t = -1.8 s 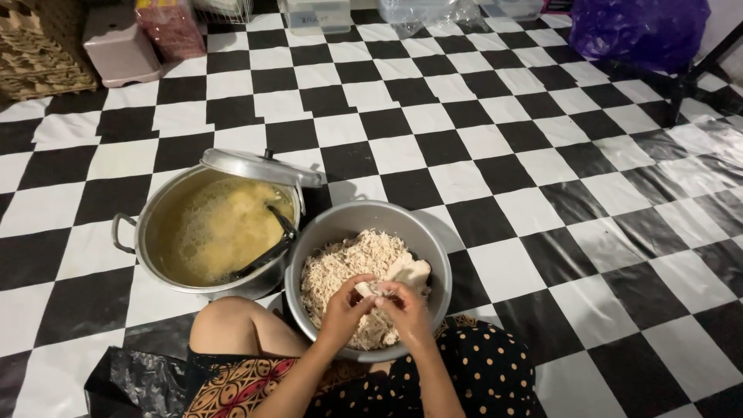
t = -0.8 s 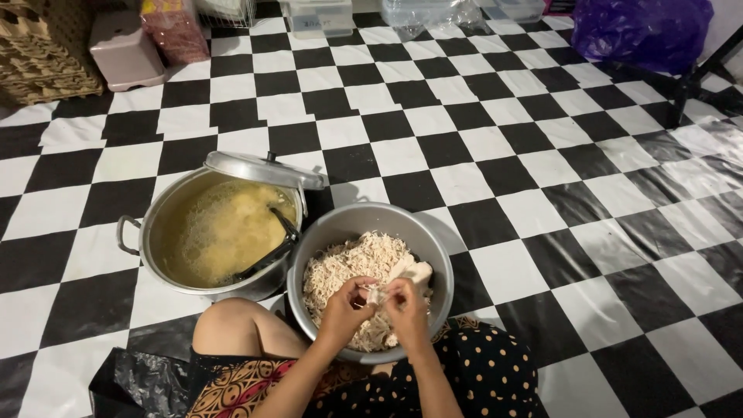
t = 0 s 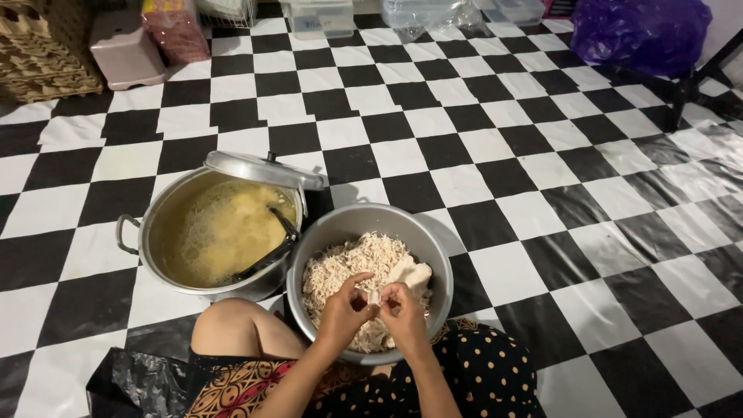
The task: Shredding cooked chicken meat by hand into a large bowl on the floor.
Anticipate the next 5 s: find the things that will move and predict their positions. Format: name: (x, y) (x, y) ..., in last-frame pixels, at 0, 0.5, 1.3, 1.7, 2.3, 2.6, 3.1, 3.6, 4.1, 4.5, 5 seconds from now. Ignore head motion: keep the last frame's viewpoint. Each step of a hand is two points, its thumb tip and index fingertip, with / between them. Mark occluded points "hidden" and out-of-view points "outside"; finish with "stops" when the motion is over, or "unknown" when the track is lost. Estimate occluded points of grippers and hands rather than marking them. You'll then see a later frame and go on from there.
small piece of cooked chicken: (374, 297) (373, 296) (370, 265) (365, 244) (368, 235) (375, 239) (388, 244) (387, 240) stops
left hand: (376, 309)/(369, 272) (374, 308)/(368, 267) (366, 278)/(355, 241) (362, 259)/(354, 228) (367, 245)/(357, 211) (376, 252)/(368, 213) (383, 251)/(374, 218) (383, 243)/(375, 215) (379, 251)/(374, 211) (379, 253)/(372, 213) (381, 250)/(371, 217)
right hand: (382, 310)/(382, 297) (383, 307)/(383, 294) (391, 272)/(383, 263) (400, 250)/(390, 238) (398, 248)/(388, 240) (386, 251)/(386, 239) (399, 251)/(397, 240) (406, 245)/(404, 237) (401, 254)/(399, 244) (398, 255)/(397, 242) (409, 246)/(403, 242)

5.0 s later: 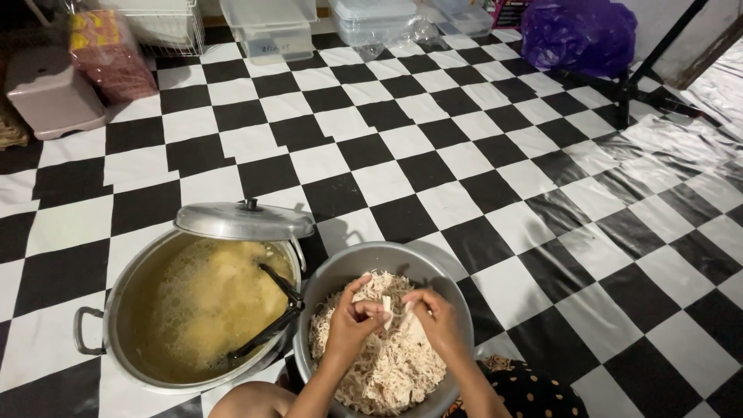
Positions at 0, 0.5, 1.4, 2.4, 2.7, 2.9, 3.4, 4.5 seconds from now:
small piece of cooked chicken: (387, 307) (387, 308) (393, 311) (396, 342) (384, 325) stops
left hand: (387, 317)/(368, 277) (385, 317)/(367, 276) (388, 319)/(368, 277) (399, 360)/(395, 350) (388, 337)/(383, 329) (393, 339)/(386, 327) (392, 332)/(388, 324) (393, 337)/(389, 336)
right hand: (414, 303)/(406, 298) (412, 305)/(402, 300) (404, 315)/(396, 306) (406, 352)/(401, 334) (416, 327)/(409, 316) (402, 333)/(392, 316) (397, 330)/(393, 320) (401, 336)/(400, 316)

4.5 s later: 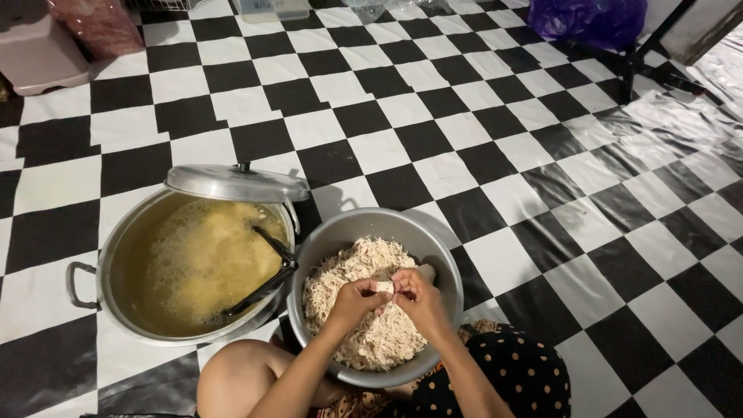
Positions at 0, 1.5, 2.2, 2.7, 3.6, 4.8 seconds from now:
left hand: (388, 298)/(384, 297) (387, 297)/(381, 269) (387, 300)/(385, 268) (387, 295)/(382, 278) (385, 292)/(387, 290) (379, 288)/(379, 282)
right hand: (396, 298)/(395, 279) (414, 285)/(405, 281) (393, 295)/(391, 284) (412, 281)/(406, 276) (416, 284)/(405, 276) (403, 290)/(401, 276)

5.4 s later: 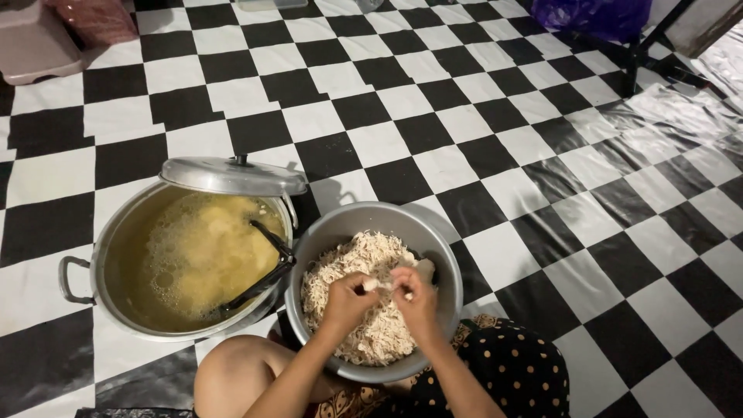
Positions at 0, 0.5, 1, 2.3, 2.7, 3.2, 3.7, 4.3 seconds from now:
right hand: (395, 287)/(393, 280) (388, 291)/(393, 281) (390, 295)/(393, 287) (399, 287)/(396, 281) (408, 286)/(401, 277) (404, 288)/(397, 281) (412, 288)/(403, 285) (395, 296)/(392, 286)

